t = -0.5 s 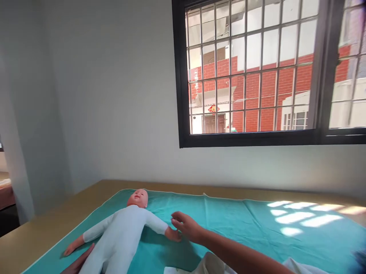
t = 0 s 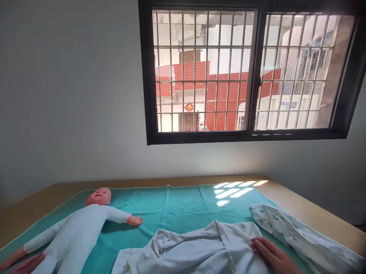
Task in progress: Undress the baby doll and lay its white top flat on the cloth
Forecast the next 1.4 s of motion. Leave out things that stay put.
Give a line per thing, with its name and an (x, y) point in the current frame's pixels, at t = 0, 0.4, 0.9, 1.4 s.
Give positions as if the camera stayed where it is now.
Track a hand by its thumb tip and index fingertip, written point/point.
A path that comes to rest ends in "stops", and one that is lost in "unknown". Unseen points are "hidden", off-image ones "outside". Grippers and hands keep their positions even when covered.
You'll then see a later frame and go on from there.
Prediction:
white baby top: (192, 251) (192, 265) (199, 262) (202, 267)
right hand: (254, 240)/(250, 244) (240, 239)/(242, 234) (247, 240)/(247, 244) outside/(230, 265)

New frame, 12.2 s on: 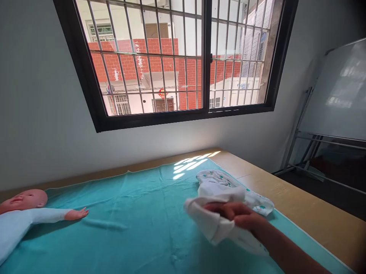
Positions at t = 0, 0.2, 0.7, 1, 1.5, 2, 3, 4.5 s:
white baby top: (217, 213) (221, 221) (216, 223) (222, 230) (219, 238) (220, 223) (216, 215) (177, 230)
right hand: (237, 222)/(238, 226) outside (219, 206)/(219, 210) (227, 255)/(224, 246) (216, 239)/(220, 243) (210, 235)/(223, 243) (198, 200)/(199, 197) (233, 247)/(197, 220)

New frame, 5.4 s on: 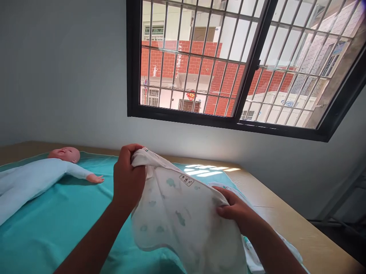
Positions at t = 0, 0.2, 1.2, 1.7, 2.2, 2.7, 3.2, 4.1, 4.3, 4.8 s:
white baby top: (186, 217) (187, 217) (190, 204) (181, 215) (170, 225) (168, 217) (163, 209) (169, 208) (168, 208) (163, 208)
left hand: (142, 161)/(144, 150) (144, 160)/(148, 152) (147, 159)/(147, 165) (140, 161)/(133, 170) (143, 193)/(138, 191) (137, 187)/(132, 189) (134, 185)/(132, 185) (170, 199)/(171, 196) (172, 202)/(173, 195) (176, 203)/(176, 196)
right hand: (216, 213)/(206, 204) (241, 225)/(227, 207) (232, 213)/(224, 207) (215, 182)/(208, 183) (198, 201)/(199, 206) (197, 194)/(200, 201) (196, 190)/(195, 188) (199, 191)/(203, 197) (200, 188)/(202, 194) (196, 190)/(193, 185)

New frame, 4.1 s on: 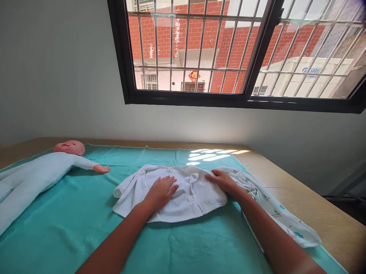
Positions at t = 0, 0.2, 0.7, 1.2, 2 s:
white baby top: (176, 193) (176, 193) (170, 193) (172, 194) (166, 191)
left hand: (177, 185)/(178, 182) (179, 188)/(179, 181) (183, 189)/(182, 182) (170, 176)/(170, 169) (163, 168)/(162, 161)
right hand: (206, 176)/(211, 182) (207, 173)/(210, 178) (203, 176)/(200, 170) (188, 184)/(185, 186) (177, 172)/(177, 163)

